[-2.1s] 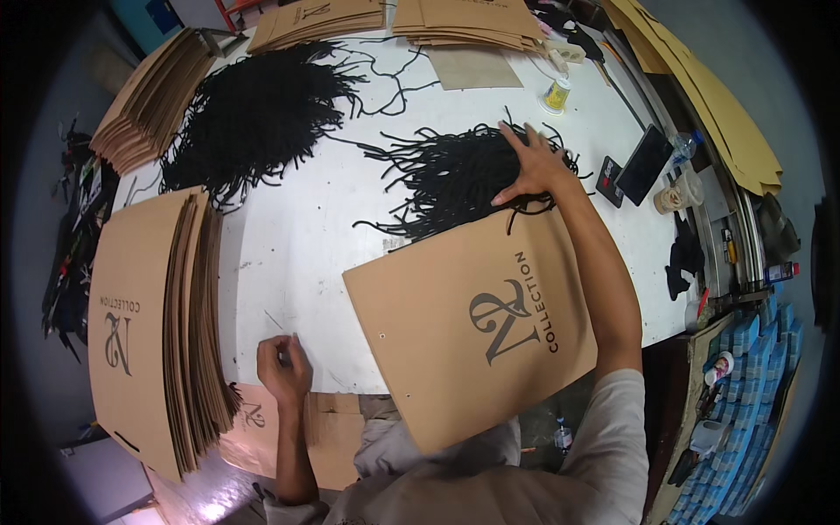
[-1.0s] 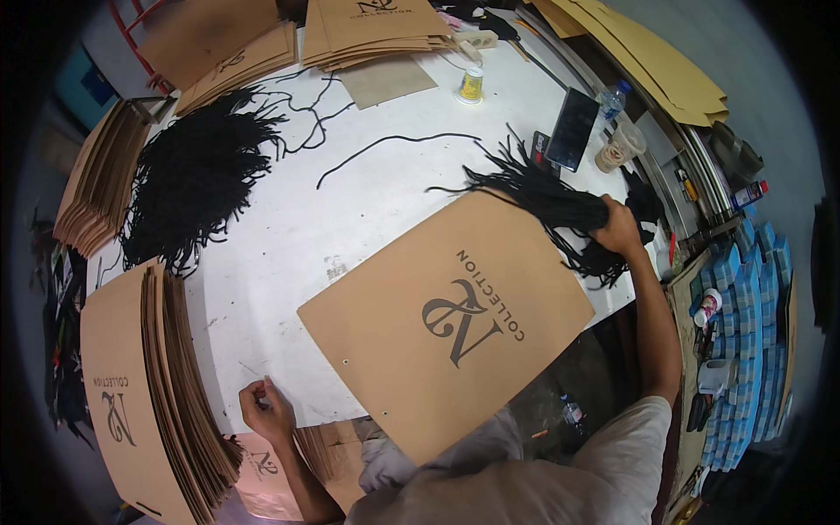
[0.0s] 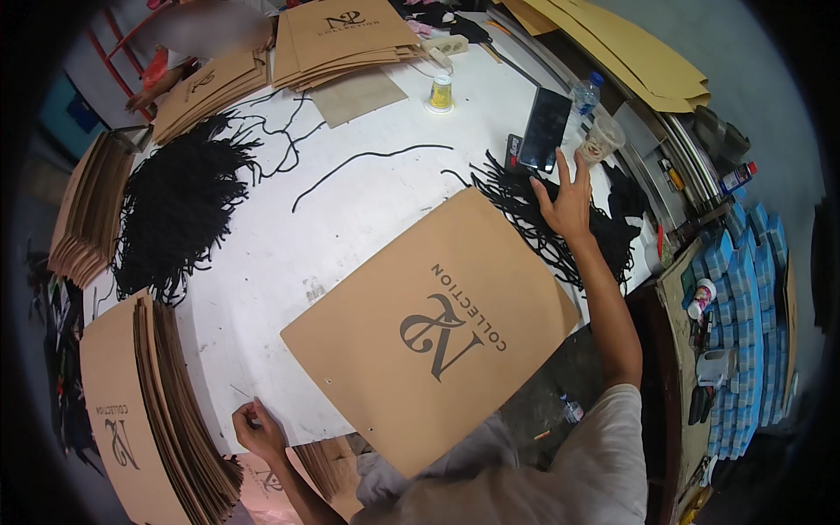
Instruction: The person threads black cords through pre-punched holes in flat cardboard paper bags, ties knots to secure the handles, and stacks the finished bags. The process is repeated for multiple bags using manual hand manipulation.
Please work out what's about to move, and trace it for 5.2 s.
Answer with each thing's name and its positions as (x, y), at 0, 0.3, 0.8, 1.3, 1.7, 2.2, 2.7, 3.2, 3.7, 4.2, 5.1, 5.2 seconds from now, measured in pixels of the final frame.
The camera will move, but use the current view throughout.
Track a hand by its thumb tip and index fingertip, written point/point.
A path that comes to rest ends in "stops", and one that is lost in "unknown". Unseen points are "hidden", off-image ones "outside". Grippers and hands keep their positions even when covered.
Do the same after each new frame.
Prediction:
brown paper bag with logo: (430, 328) (430, 328) (430, 328) (430, 328) (430, 328) (439, 334) (441, 336) (431, 342) (432, 340) (428, 343) (416, 347) (416, 347)
black handle cord: hidden hidden (521, 239) (493, 308) (468, 302) (410, 349) (407, 350) (390, 363) (367, 354) (367, 351) (350, 351) (371, 338)
left hand: (254, 401)/(253, 408) (253, 403)/(253, 410) (251, 405)/(251, 412) (327, 390)/(313, 381) (333, 383)/(317, 375) (337, 386)/(325, 377) (340, 384)/(334, 369) (333, 410)/(328, 383) (330, 400)/(321, 395) (342, 402)/(335, 394) (297, 405)/(276, 396) (313, 413)/(297, 403)
right hand: (537, 181)/(560, 150) (535, 180)/(552, 154) (529, 240)/(530, 239) (426, 338)/(436, 328) (419, 366)/(426, 357) (353, 375)/(347, 368) (353, 376)/(348, 371) (357, 401)/(339, 399) (343, 395)/(338, 389) (346, 387)/(345, 388) (374, 386)/(354, 349) (449, 314)/(441, 293)

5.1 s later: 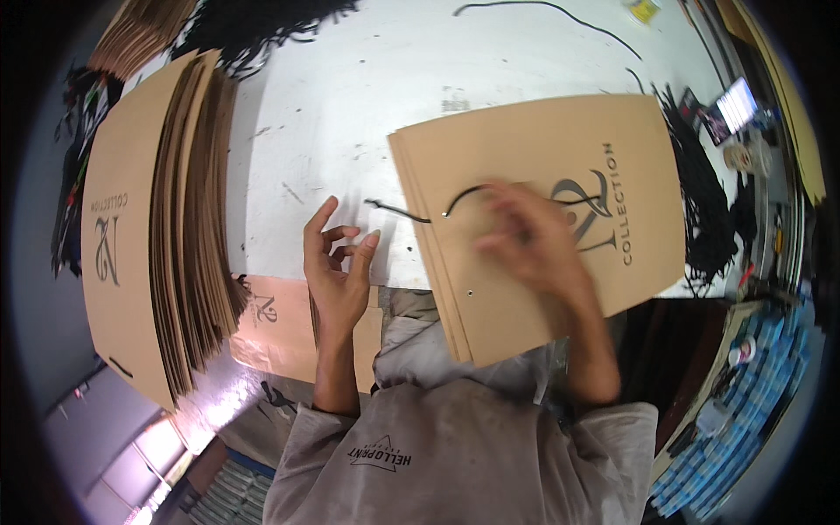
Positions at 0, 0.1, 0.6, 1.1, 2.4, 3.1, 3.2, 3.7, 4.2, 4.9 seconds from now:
brown paper bag with logo: (549, 220) (549, 220) (553, 214) (554, 215) (561, 209) (559, 211) (557, 212) (564, 206) (556, 206) (556, 206)
black handle cord: (475, 189) (490, 187) (497, 196) (500, 197) (471, 217) (470, 216) (469, 217) (476, 215) stops
left hand: (370, 230)/(346, 210) (384, 248)/(367, 229) (450, 271)/(449, 260) (455, 291)/(464, 261) (435, 271)/(435, 251) (456, 278)/(461, 266) (449, 276)/(456, 267) (404, 310)/(411, 301) (344, 273)/(353, 277) (363, 259)/(375, 255)
right hand: (481, 243)/(484, 188) (589, 207)/(596, 181) (486, 299)/(485, 286) (490, 284)/(495, 280) (461, 283)/(456, 270) (477, 271)/(470, 266) (479, 272)/(473, 261) (460, 284)/(458, 267) (519, 295)/(530, 275) (475, 466)/(477, 452)

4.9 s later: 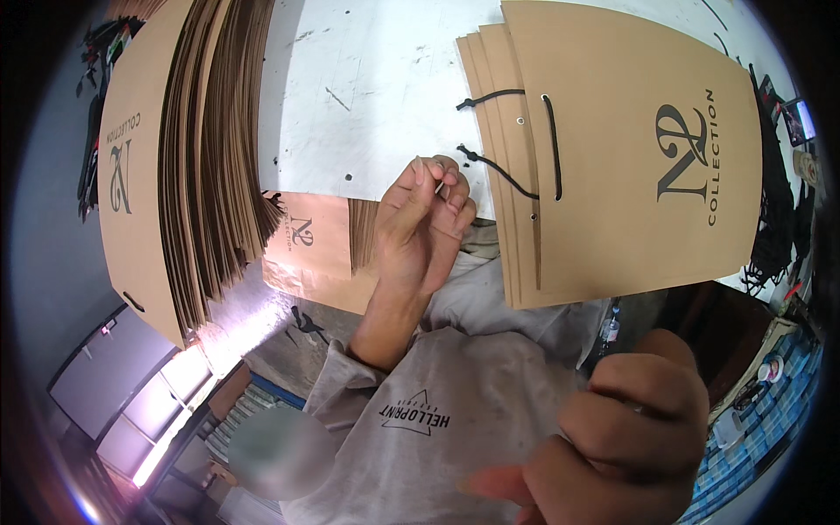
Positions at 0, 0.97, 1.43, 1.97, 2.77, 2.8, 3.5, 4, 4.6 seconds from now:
brown paper bag with logo: (640, 155) (640, 155) (640, 155) (651, 161) (686, 165) (686, 165) (686, 165) (647, 167) (630, 172)
black handle cord: hidden hidden hidden hidden (753, 192) (749, 192) (681, 180) (672, 186) (644, 171)
left hand: (420, 176)/(435, 173) (377, 142)/(386, 146) (391, 130)/(392, 131) (389, 123)/(390, 126) (420, 111)/(416, 114) (436, 108)/(430, 111) (461, 179)/(442, 170) (471, 133)/(454, 120) (485, 154)/(484, 119)
right hand: (533, 456)/(547, 446) (470, 459)/(492, 457) (502, 493)/(596, 428) (653, 67)/(666, 20) (740, 207)/(739, 199) (754, 201)/(752, 195) (668, 229)/(672, 226) (680, 216)/(680, 207) (537, 161)/(537, 150)

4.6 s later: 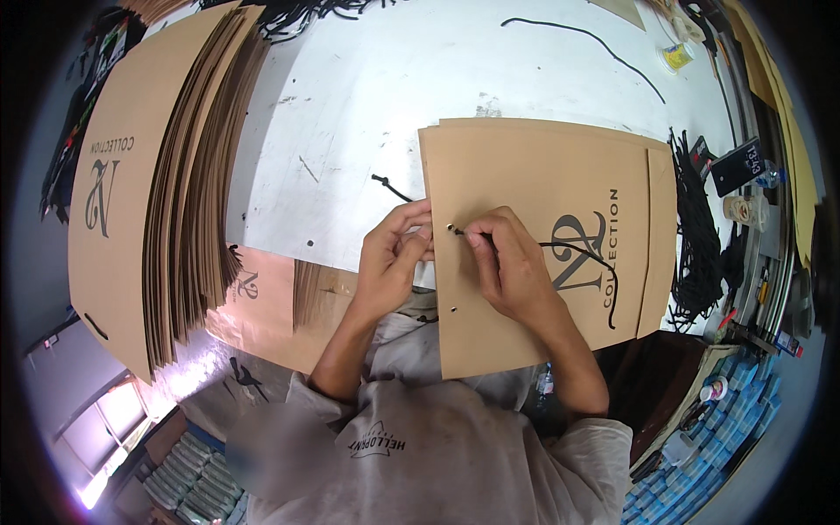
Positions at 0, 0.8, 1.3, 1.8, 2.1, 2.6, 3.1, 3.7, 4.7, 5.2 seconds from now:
black handle cord: (564, 244) (548, 245) (529, 267) (509, 226) (519, 253) (506, 211) (511, 204) (493, 229) stops
left hand: (431, 231)/(433, 199) (437, 243)/(438, 207) (425, 268)/(426, 220) (410, 236)/(406, 216) (426, 241)/(430, 226) (388, 294)/(396, 286) (449, 280)/(438, 269) (443, 298)/(440, 265) (450, 303)/(458, 278) (434, 297)/(440, 272)
right hand: (475, 239)/(475, 230) (459, 234)/(459, 228) (451, 258)/(439, 247) (430, 236)/(424, 228) (443, 236)/(439, 234) (432, 228)/(427, 224) (533, 293)/(538, 287) (472, 299)/(481, 297) (478, 303)/(482, 300) (471, 299)/(477, 287)

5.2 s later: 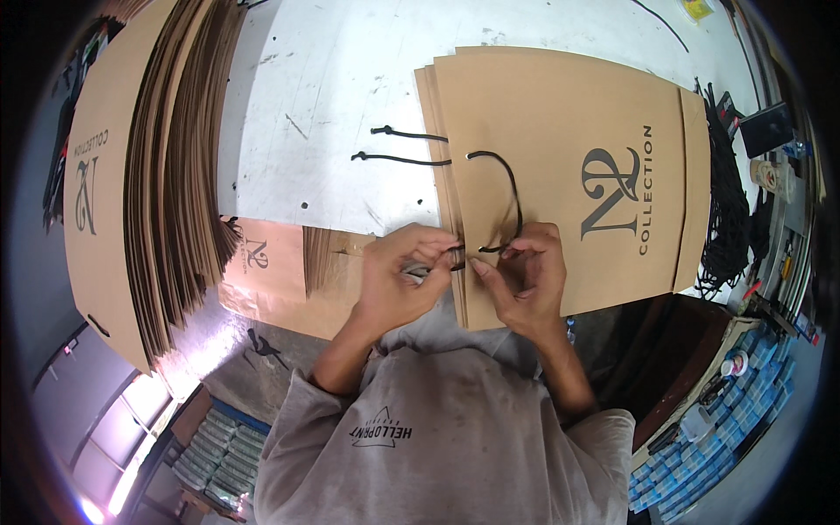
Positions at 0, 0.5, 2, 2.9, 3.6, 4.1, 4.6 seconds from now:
brown paper bag with logo: (580, 188) (583, 186) (589, 176) (582, 174) hidden (104, 170) (105, 183)
black handle cord: (512, 181) (500, 183) (474, 164) (442, 159) (154, 282) (94, 327) (94, 327)
left hand: (445, 256)/(450, 228) (366, 233)/(410, 235) (438, 225)/(433, 219) (412, 253)/(422, 244) (334, 164)/(325, 163) (336, 157)/(327, 154) (332, 199)/(320, 194)
right hand: (486, 258)/(492, 245) (467, 266)/(473, 248) (460, 237)/(456, 226) (453, 236)/(442, 212) unknown

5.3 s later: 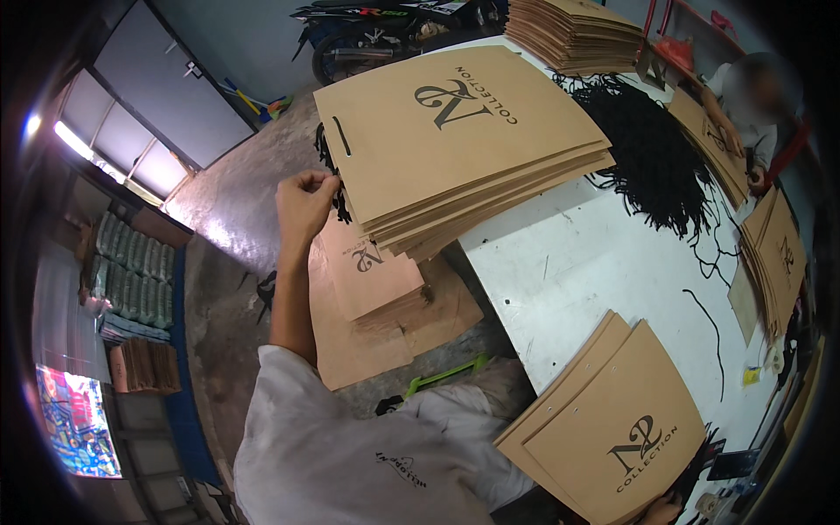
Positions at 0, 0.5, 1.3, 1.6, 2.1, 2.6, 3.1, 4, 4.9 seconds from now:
brown paper bag with logo: (617, 427) (617, 427) (646, 426) (644, 427) (642, 425) (639, 424) (640, 424) (646, 420) (635, 420)
black handle cord: hidden hidden (623, 456) (627, 449) (625, 444) (626, 444) (623, 444) (612, 439) (595, 395)
left hand: (333, 180)/(330, 180) (297, 188)/(284, 164) (596, 379)/(597, 356) (581, 399)/(599, 371) (585, 375)/(596, 372) (583, 377)/(593, 374) (582, 379)/(592, 377) (586, 389)/(596, 379) (589, 387)/(596, 388)
right hand: (671, 493)/(675, 494) (680, 492)/(680, 495) (619, 407)/(627, 399) (619, 396)/(620, 393) (608, 392)/(611, 389) (602, 393)/(606, 387) (597, 392)/(600, 389) (586, 394)/(594, 381) (600, 393)/(594, 391)

